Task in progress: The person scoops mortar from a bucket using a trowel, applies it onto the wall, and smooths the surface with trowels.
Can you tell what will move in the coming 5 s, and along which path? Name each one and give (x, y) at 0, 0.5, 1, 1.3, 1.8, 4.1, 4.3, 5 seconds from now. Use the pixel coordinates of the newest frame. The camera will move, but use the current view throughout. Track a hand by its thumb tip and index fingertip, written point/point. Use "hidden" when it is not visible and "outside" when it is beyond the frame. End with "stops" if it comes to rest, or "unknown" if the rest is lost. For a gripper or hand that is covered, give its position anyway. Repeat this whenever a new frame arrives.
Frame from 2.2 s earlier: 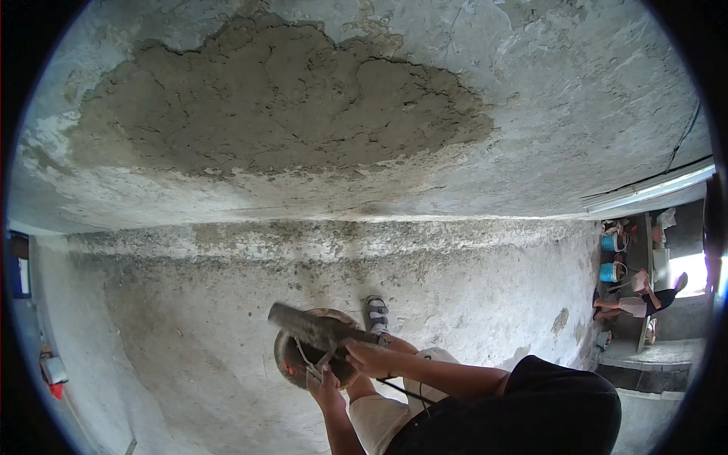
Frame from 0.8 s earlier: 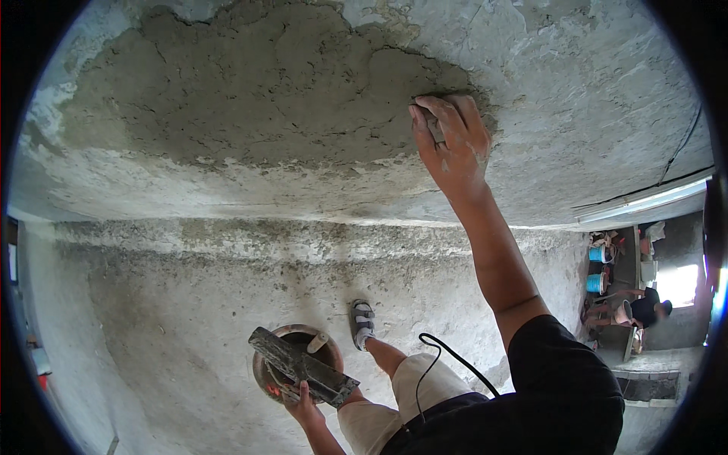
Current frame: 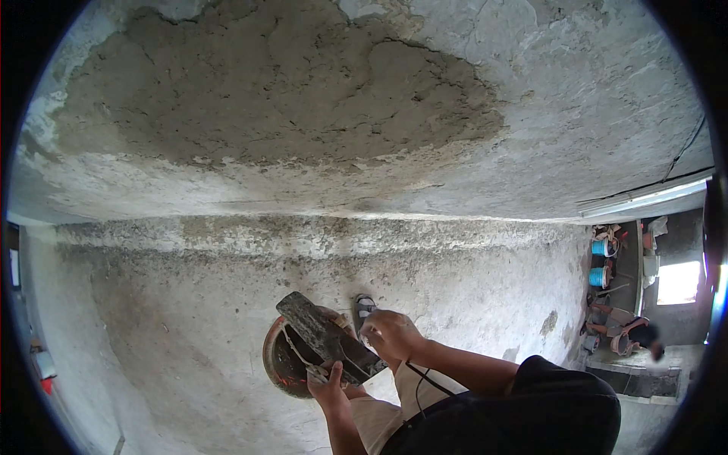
mortar bucket: (309, 353) (323, 336) (304, 354) (284, 366) (286, 363) (281, 365) (286, 363) (291, 352)
rectangular finishing trowel: (329, 337) (330, 325) (453, 78) (410, 68) (382, 177) (426, 48) (352, 177) (404, 184)
pointed trowel with wooden handle: (342, 327) (355, 312) (324, 333) (300, 344) (301, 340) (299, 344) (303, 342) (309, 331)
left hand: (340, 364)/(324, 358) (349, 357)/(336, 350) (311, 367)/(312, 366) (287, 375)/(290, 375) (277, 384)/(285, 381) (273, 381)/(281, 378) (274, 382)/(282, 379) (278, 372)/(289, 371)
right hand: (369, 333)/(366, 326) (354, 366)/(355, 346) (478, 162)/(492, 129) (423, 127)/(458, 122) (387, 198)/(395, 192) (445, 120)/(464, 129) (359, 195)/(372, 195) (408, 196)/(423, 198)

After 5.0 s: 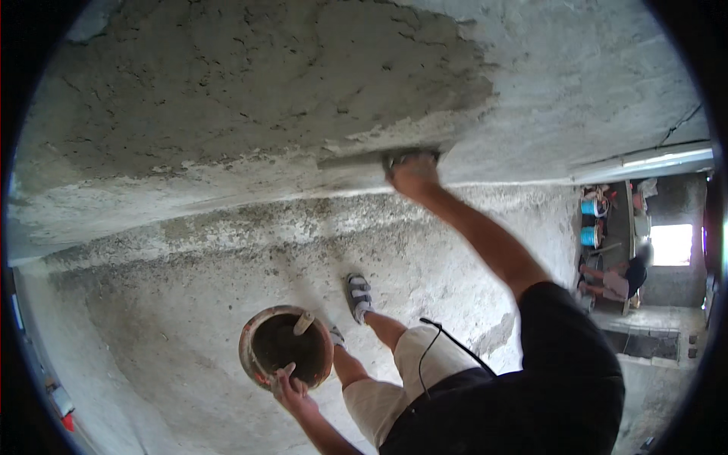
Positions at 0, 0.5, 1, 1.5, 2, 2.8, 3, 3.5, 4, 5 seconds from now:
mortar bucket: (287, 349) (282, 351) (280, 373) (278, 375) (282, 363) (304, 379) (314, 391) (412, 424) (458, 396) (479, 383)
rectangular finishing trowel: (382, 160) (387, 2) (320, 168) (328, 139) (388, 42) (369, 245) (367, 236) hidden hidden hidden
pointed trowel with wooden handle: (301, 325) (299, 326) (293, 348) (289, 351) (298, 342) (323, 357) (337, 367) (378, 306) (418, 287) (445, 337)
left hand: (276, 372)/(287, 369) (281, 369)/(286, 366) (281, 394)/(290, 392) (279, 396)/(288, 394) (287, 382)/(292, 379) (293, 399)/(313, 401) (287, 412)/(303, 408) (382, 449)/(394, 427) (469, 386)/(472, 368) (537, 361)/(527, 338)
right hand: (388, 172)/(404, 173) (413, 69)/(440, 99) (317, 184)/(347, 191) (327, 148)/(359, 164) (402, 93)/(437, 122) (355, 246)/(371, 241) (359, 250)/(366, 242) (377, 346)/(366, 333) (422, 315)/(420, 306) (449, 349)/(443, 332)

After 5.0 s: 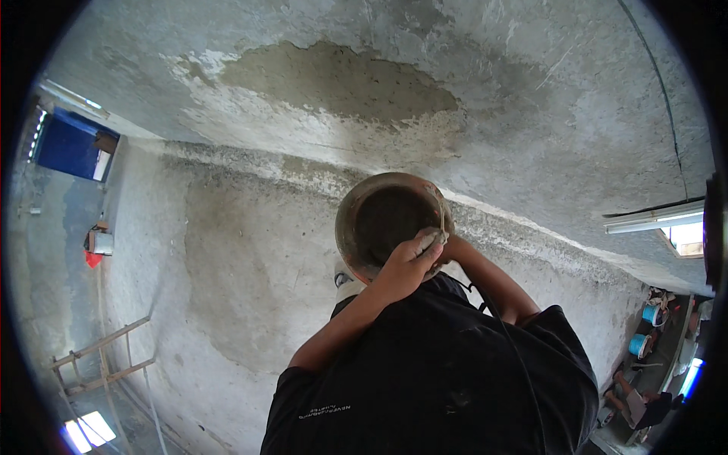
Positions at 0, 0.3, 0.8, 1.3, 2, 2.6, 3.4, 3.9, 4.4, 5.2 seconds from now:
mortar bucket: (394, 226) (392, 227) (401, 224) (395, 229) (350, 239) (361, 230) (371, 235) (383, 233) (387, 229) (348, 220)
pointed trowel with wooden handle: (412, 246) (410, 255) (423, 231) (403, 262) (389, 242) (388, 232) (407, 241) (408, 247) (396, 256) (422, 237)
left hand: (439, 243)/(444, 235) (388, 204)/(404, 207) (413, 238)/(424, 233) (450, 281)/(454, 271) (421, 266)/(424, 251) (438, 271)/(443, 261) (457, 276)/(456, 276) (472, 282)/(472, 276) (456, 252)/(458, 241) (331, 190)/(360, 194)
right hand: (413, 260)/(418, 255) (433, 245)/(429, 252) (454, 248)/(450, 227) (408, 271)/(409, 258) (407, 255)/(398, 244) (411, 245)/(397, 230) (439, 249)/(437, 230) (439, 265)/(442, 256) (454, 256)/(456, 263) (469, 256)/(458, 269)

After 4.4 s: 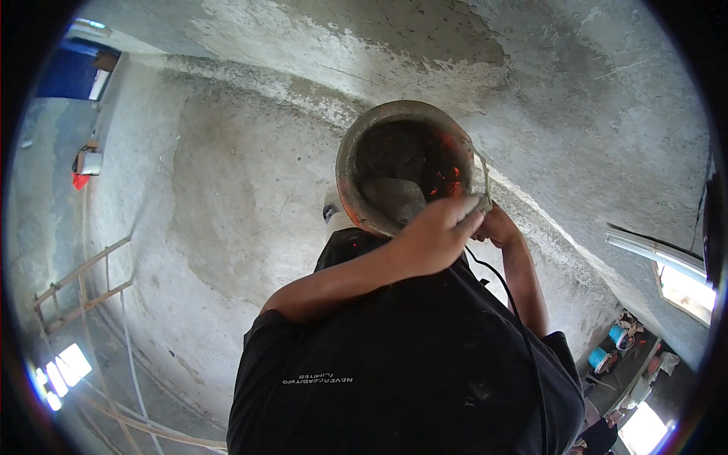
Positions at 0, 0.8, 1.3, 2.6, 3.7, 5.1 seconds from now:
mortar bucket: (406, 168) (368, 148) (366, 157) (377, 160) (353, 153) (338, 154)
pointed trowel with wooden handle: (400, 200) (434, 186) (432, 184) (473, 159) (470, 91) (473, 100)
left hand: (481, 214)/(482, 202) (356, 107)/(389, 121) (337, 105)/(374, 121) (357, 109)/(386, 127) (316, 147)/(337, 152) (305, 153)/(324, 159)
right hand: (464, 215)/(462, 223) (479, 219)/(464, 230) (479, 221)/(463, 228) (502, 216)/(475, 210) (470, 143)/(476, 128) (461, 137)/(475, 130)

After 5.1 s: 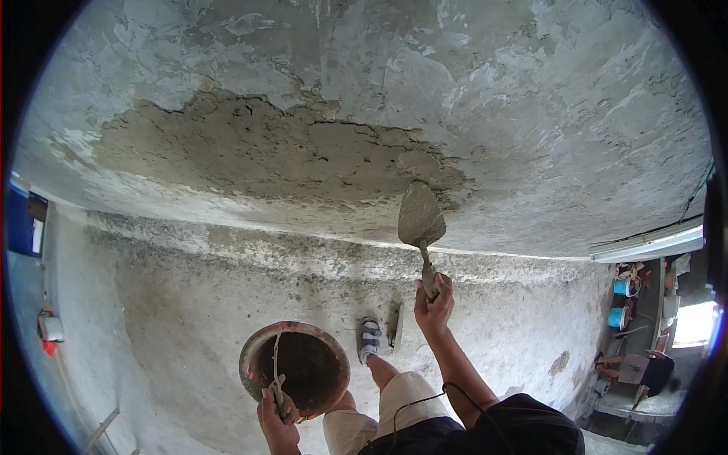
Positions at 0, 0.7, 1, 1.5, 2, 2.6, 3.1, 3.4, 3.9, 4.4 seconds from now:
mortar bucket: (295, 370) (301, 370) (302, 371) (298, 372) (302, 371) (298, 408) (274, 447) (275, 445) (299, 443) (358, 441)
pointed trowel with wooden handle: (422, 229) (397, 218) (435, 222) (427, 200) (431, 195) (424, 213) (422, 272) (423, 271) (425, 393) (371, 420)
left hand: (260, 389)/(283, 378) (265, 391)/(287, 380) (269, 389)/(291, 379) (265, 389)/(287, 379) (268, 392)/(291, 382) (247, 425)/(268, 406) outside/(228, 436) (206, 446)/(228, 426) outside/(259, 440) outside/(321, 447)
right hand: (422, 281)/(439, 273) (414, 270)/(427, 258) (433, 270)/(448, 263) (443, 251)/(455, 240) (452, 257)/(462, 245) (448, 274)/(453, 256) (445, 308)/(445, 289) (450, 310)/(453, 292) (498, 382)/(486, 359) (418, 412)/(413, 396)

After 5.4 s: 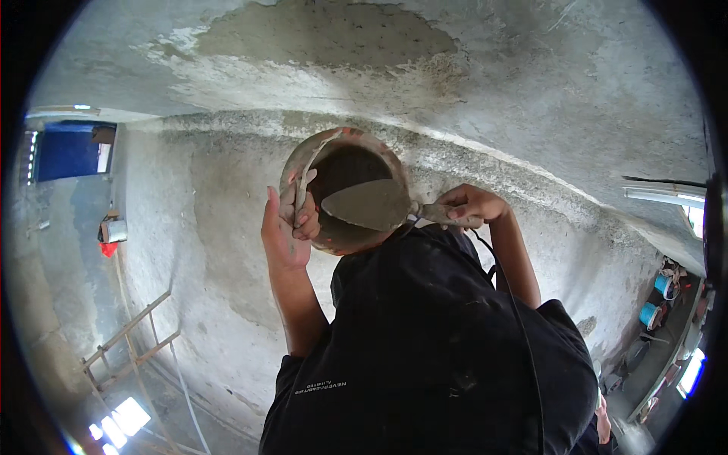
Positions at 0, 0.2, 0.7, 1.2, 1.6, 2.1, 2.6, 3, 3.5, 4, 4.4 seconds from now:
mortar bucket: (345, 190) (339, 189) (327, 194) (326, 202) (312, 219) (302, 230) (311, 222) (313, 226) (312, 227) (324, 217) (327, 206)
pointed trowel with wooden handle: (387, 207) (412, 174) (424, 125) (429, 96) (400, 71) (428, 86) (437, 70) (403, 78) (443, 72) (489, 123) (575, 278)
left hand: (265, 188)/(312, 174) (267, 178)/(310, 165) (264, 181)/(303, 169) (262, 199)/(298, 188) (247, 224)/(281, 211) (240, 242)/(270, 226) (249, 232)/(279, 217) (251, 234)/(282, 220) (248, 235)/(282, 223) (254, 225)/(287, 212) (264, 203)/(298, 193)
right hand: (446, 218)/(432, 210) (471, 212)/(452, 192) (474, 175)/(456, 160) (439, 127)/(448, 109) (418, 113)/(427, 96) (432, 127)/(444, 112) (433, 103)/(440, 84) (429, 120)/(433, 100) (460, 115)/(465, 96) (498, 162)/(506, 151) (555, 269)/(550, 275)

